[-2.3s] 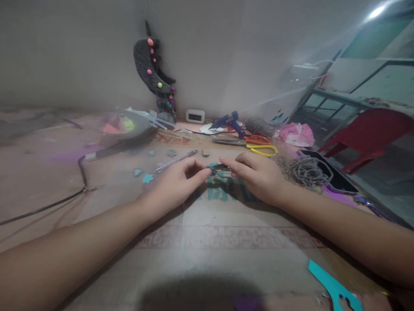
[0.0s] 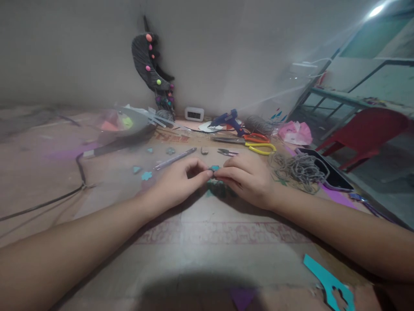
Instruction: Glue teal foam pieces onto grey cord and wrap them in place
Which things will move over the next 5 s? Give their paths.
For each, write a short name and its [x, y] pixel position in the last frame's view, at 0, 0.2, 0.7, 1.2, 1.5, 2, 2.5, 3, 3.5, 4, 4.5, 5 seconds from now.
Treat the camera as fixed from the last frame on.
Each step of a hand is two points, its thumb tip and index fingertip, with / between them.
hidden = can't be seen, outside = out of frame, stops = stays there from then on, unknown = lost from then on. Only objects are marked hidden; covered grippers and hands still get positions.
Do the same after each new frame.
blue hot glue gun: [226, 119] [226, 119] [226, 119] [226, 119] [226, 119] [226, 119] [226, 119] [226, 119] [226, 119] [228, 120] [244, 113] [253, 151]
grey cord: [214, 176] [214, 177] [226, 172] [218, 173] [222, 172] [230, 172] [230, 171] [215, 177] [229, 173] [229, 173] [227, 176] [224, 174]
right hand: [219, 176]/[216, 177] [220, 175]/[217, 178] [232, 225]/[241, 214] [222, 190]/[220, 193] [228, 166]/[231, 170] unknown

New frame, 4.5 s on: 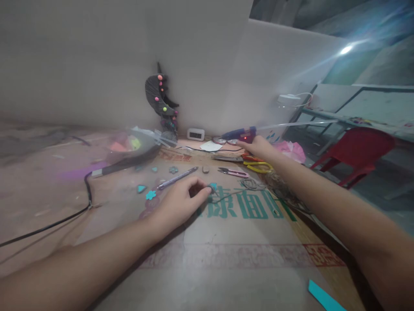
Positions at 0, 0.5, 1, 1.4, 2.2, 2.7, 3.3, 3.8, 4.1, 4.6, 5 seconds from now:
blue hot glue gun: [241, 135] [250, 172] [250, 190] stops
right hand: [237, 143]/[241, 149] [241, 181]/[241, 183] [238, 195]/[244, 195] [236, 197]/[244, 195] [238, 196]/[246, 196] [238, 196]/[246, 198] [237, 198]/[247, 198] [237, 196]/[245, 195] stops

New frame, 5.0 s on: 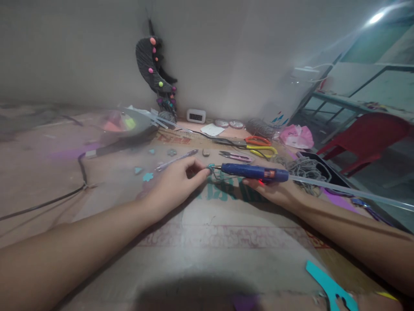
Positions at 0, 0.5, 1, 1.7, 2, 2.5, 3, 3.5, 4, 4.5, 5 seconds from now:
blue hot glue gun: [255, 173] [255, 171] [266, 123] [238, 122] [231, 122] stops
grey cord: [222, 179] [222, 178] [226, 176] [226, 178] [227, 178] [220, 170] [222, 174] [219, 177] [220, 174] [220, 175] [217, 177]
right hand: [240, 178]/[246, 180] [240, 176]/[247, 178] [249, 135]/[248, 139] unknown

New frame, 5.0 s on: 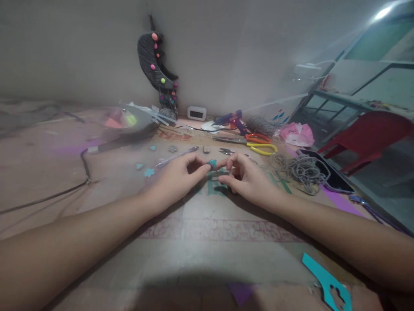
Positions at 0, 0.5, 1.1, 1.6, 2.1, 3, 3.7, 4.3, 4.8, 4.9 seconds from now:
small teal foam piece: [212, 163] [214, 165] [218, 170] [217, 169] stops
left hand: [210, 166]/[205, 173] [212, 169]/[207, 174] [214, 172]/[211, 177] [214, 173]/[218, 173] [218, 174]/[218, 173] [213, 169]/[215, 176] [211, 169]/[213, 176] [212, 169]/[213, 177] [213, 171]/[217, 178] [214, 171]/[218, 177]
right hand: [217, 178]/[229, 171] [224, 170]/[220, 171] [225, 168]/[221, 172] [221, 167]/[220, 174] [219, 167]/[218, 174] [222, 166]/[221, 171] [221, 168]/[219, 167] [224, 165]/[220, 168] [219, 167]/[220, 173] [219, 166]/[220, 172]

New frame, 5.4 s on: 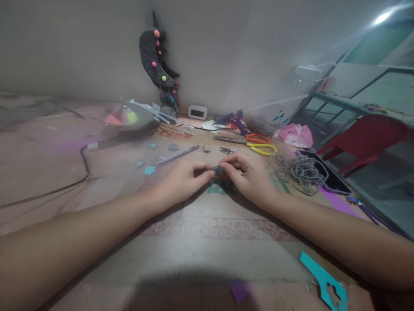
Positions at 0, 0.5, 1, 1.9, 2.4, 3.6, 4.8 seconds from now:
grey cord: [220, 171] [219, 170] [217, 172] [224, 165] [225, 165] [226, 164] [222, 171]
left hand: [215, 173]/[217, 181] [219, 174]/[223, 174] [213, 171]/[220, 174] [214, 171]/[220, 180] [215, 170]/[218, 182] [217, 170]/[217, 172] [211, 164]/[209, 170]
right hand: [221, 164]/[222, 169] [220, 165]/[219, 169] [219, 166]/[218, 170] [215, 169]/[217, 167] [216, 167]/[218, 166] [215, 166]/[219, 167] [228, 159]/[229, 164]

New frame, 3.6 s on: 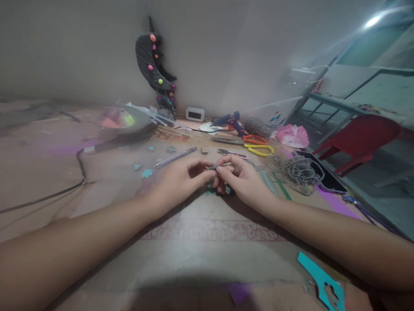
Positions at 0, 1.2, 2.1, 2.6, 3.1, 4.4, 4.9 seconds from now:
grey cord: [223, 166] [219, 173] [220, 173] [220, 170] [216, 174] stops
left hand: [214, 172]/[215, 174] [208, 166]/[206, 172] [209, 166]/[206, 172] [208, 167]/[207, 172] [212, 169]/[210, 174] [210, 173]/[207, 178] [213, 174]/[210, 176]
right hand: [212, 168]/[217, 169] [225, 161]/[226, 165] [231, 158]/[231, 165] [226, 165]/[223, 170] [216, 172]/[213, 175] [221, 165]/[217, 174] [217, 171]/[216, 176]

